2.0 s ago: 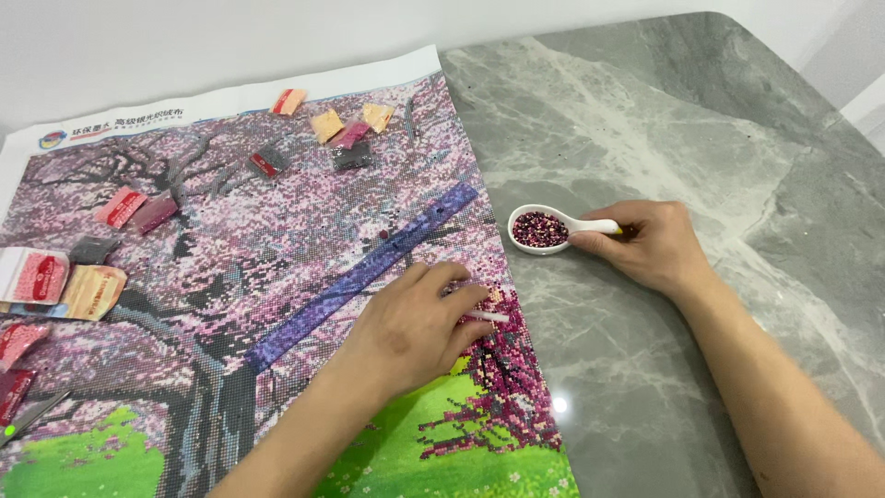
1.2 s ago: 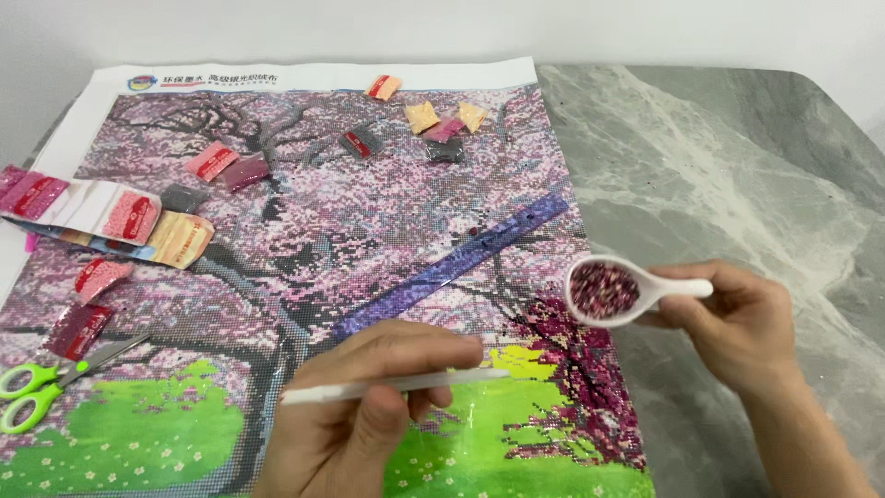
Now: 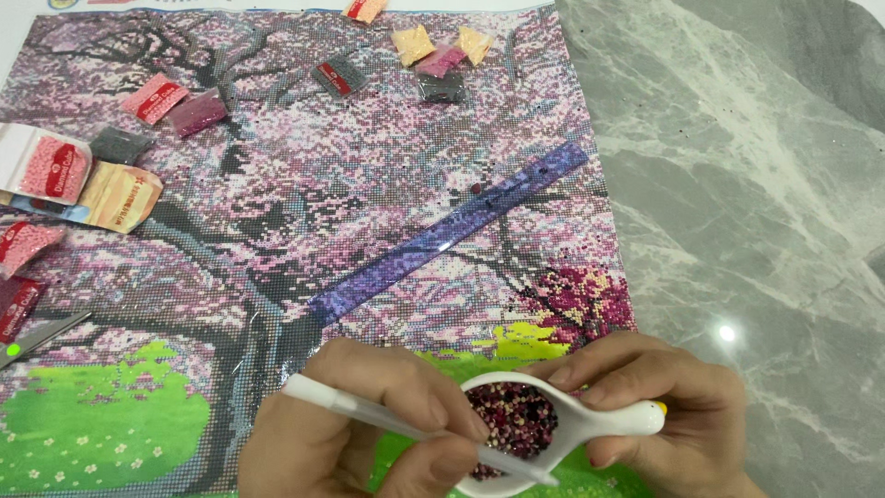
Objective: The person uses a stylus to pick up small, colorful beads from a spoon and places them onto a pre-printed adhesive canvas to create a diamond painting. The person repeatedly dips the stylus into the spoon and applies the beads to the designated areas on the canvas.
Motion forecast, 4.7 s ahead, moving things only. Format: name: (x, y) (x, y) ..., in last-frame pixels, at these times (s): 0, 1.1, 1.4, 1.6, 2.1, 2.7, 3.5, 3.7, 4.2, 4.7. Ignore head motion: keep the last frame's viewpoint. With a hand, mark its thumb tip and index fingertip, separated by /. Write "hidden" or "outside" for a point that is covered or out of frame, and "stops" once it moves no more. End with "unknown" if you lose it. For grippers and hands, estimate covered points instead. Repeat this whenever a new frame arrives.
white ceramic spoon of beads: (543, 426) (522, 402) (536, 442) (527, 452) (552, 480) (553, 487) (563, 455) (565, 452) (565, 448) (580, 409)
translucent white stylus: (419, 429) (474, 402) (472, 471) (355, 437) (420, 468) (421, 450) (419, 467) (423, 461) (430, 457) (394, 426)
left hand: (484, 432)/(447, 420) (470, 383)/(473, 381) (454, 421)/(497, 419) (460, 453)/(500, 442) (500, 463)/(464, 454) (488, 455)/(469, 441) (486, 464)/(423, 456) (487, 462)/(425, 447) (488, 451)/(431, 440) (404, 415)/(344, 395)
right hand: (602, 458)/(594, 400) (551, 431)/(561, 388) (592, 477)/(579, 422) outside/(591, 443) outside/(610, 472) outside/(606, 480) outside/(639, 453) outside/(641, 452) outside/(641, 451) (651, 459)/(664, 403)

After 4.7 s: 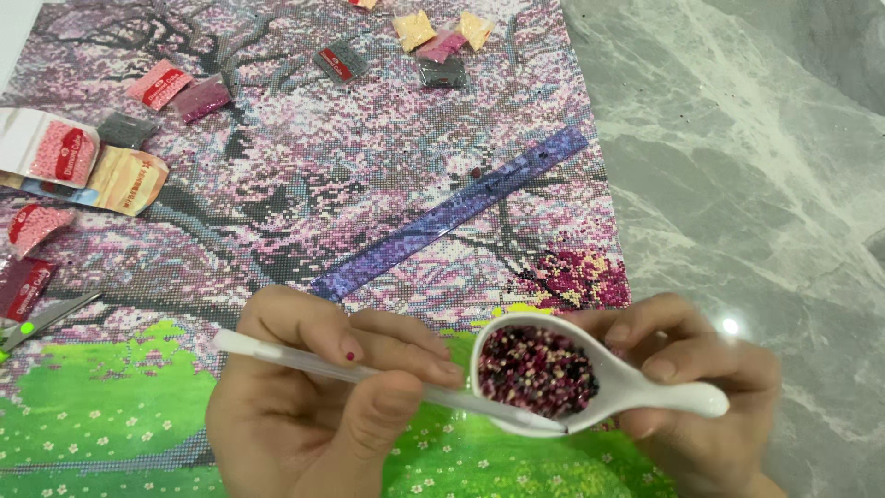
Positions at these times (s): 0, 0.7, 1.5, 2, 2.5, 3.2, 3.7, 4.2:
white ceramic spoon of beads: (574, 379) (620, 99) (613, 99) stops
translucent white stylus: (391, 383) (486, 172) (550, 194) (562, 198) (535, 186) (543, 191) (549, 198) (537, 188)
left hand: (400, 371)/(344, 356) (517, 202)/(521, 180) (563, 223)/(565, 209) (571, 222)/(573, 224) (556, 219)/(553, 211) (562, 222)/(559, 214) (564, 225)/(564, 218) (555, 213)/(553, 203)
right hand: (642, 425)/(655, 372) (647, 97)/(661, 94) (637, 97)/(647, 91) stops

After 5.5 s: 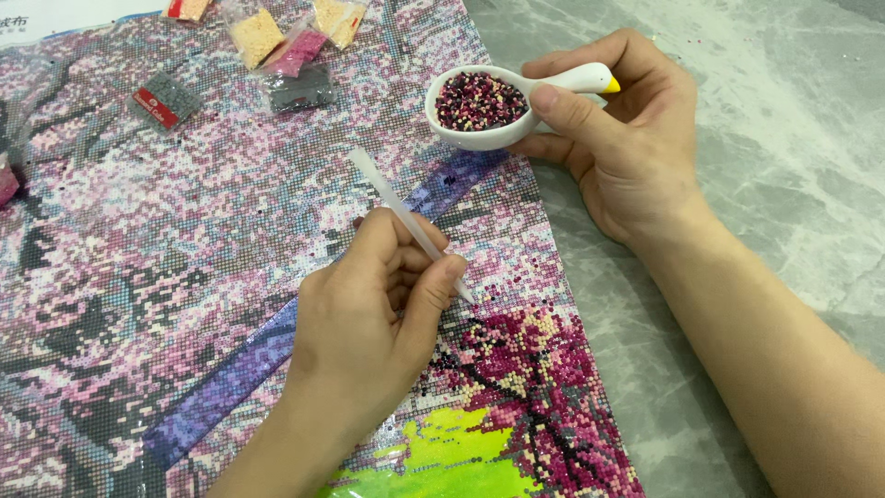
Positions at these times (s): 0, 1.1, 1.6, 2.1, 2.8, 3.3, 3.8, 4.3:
white ceramic spoon of beads: (503, 104) (502, 105) (501, 107) (478, 243) (478, 225) (494, 174) (480, 192) (493, 176)
translucent white stylus: (412, 225) (411, 222) (425, 269) (269, 228) (217, 137) (372, 349) outside outside
left hand: (453, 263)/(440, 257) (453, 256)/(442, 257) (481, 313)/(465, 287) (382, 256)/(393, 233) (308, 222)/(323, 165) (333, 404)/(356, 418) outside outside
right hand: (533, 92)/(554, 79) (531, 93)/(552, 80) (533, 98)/(552, 84) (526, 214)/(512, 175) (541, 197)/(530, 156) (554, 159)/(545, 117) (536, 166)/(531, 135) (556, 151)/(547, 122)

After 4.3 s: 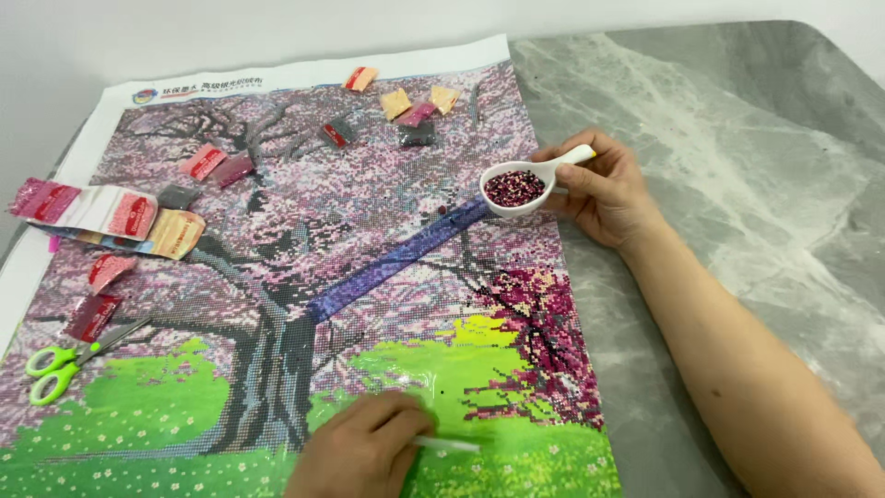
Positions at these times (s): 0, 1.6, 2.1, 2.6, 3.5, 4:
white ceramic spoon of beads: (527, 184) outside outside outside outside outside
translucent white stylus: (436, 443) hidden (366, 396) (387, 457) outside outside
left hand: (419, 437)/(431, 424) outside (361, 423)/(367, 368) (401, 464)/(389, 401) outside outside
right hand: (560, 173)/(558, 160) outside outside outside outside outside

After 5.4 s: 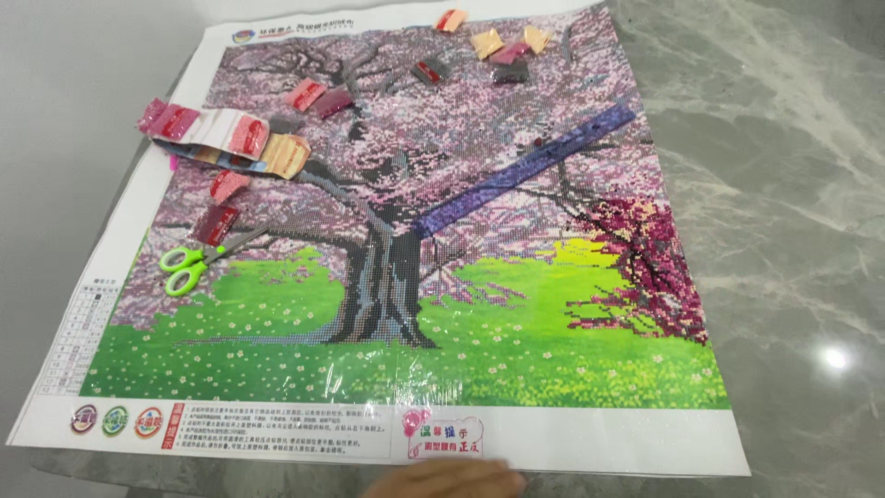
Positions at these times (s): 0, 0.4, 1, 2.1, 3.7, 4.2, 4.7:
translucent white stylus: hidden (392, 289) hidden hidden hidden hidden (486, 199)
left hand: outside/(513, 471) (391, 278)/(396, 239) outside outside/(502, 495) outside unknown

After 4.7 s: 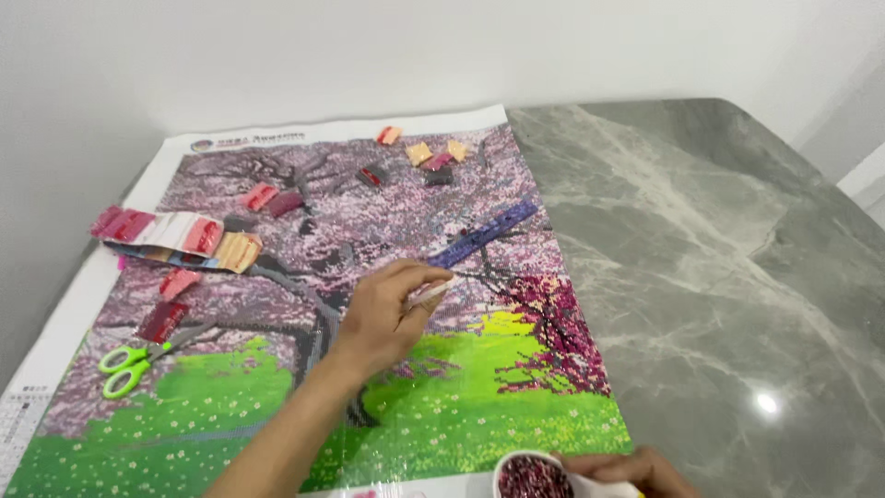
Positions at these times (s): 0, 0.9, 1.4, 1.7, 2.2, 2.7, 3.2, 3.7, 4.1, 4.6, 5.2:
white ceramic spoon of beads: hidden (442, 287) (460, 289) stops
translucent white stylus: (426, 295) (359, 279) (360, 274) (386, 277) (291, 197) (336, 209) (373, 218) (421, 218) (406, 216) (393, 215) (390, 211)
small red wax piece on clear plastic: (467, 227) (465, 236) (464, 241) (466, 243) (479, 210) (461, 222) (449, 244) (452, 220) (450, 217) (446, 215) (440, 227)
left hand: (431, 291)/(450, 278) (387, 261)/(394, 262) (383, 269)/(387, 254) (404, 276)/(409, 262) (285, 200)/(281, 192) (343, 204)/(342, 193) (384, 209)/(388, 198) (414, 208)/(436, 203) (396, 202)/(424, 209) (382, 202)/(410, 207) (398, 203)/(408, 212)

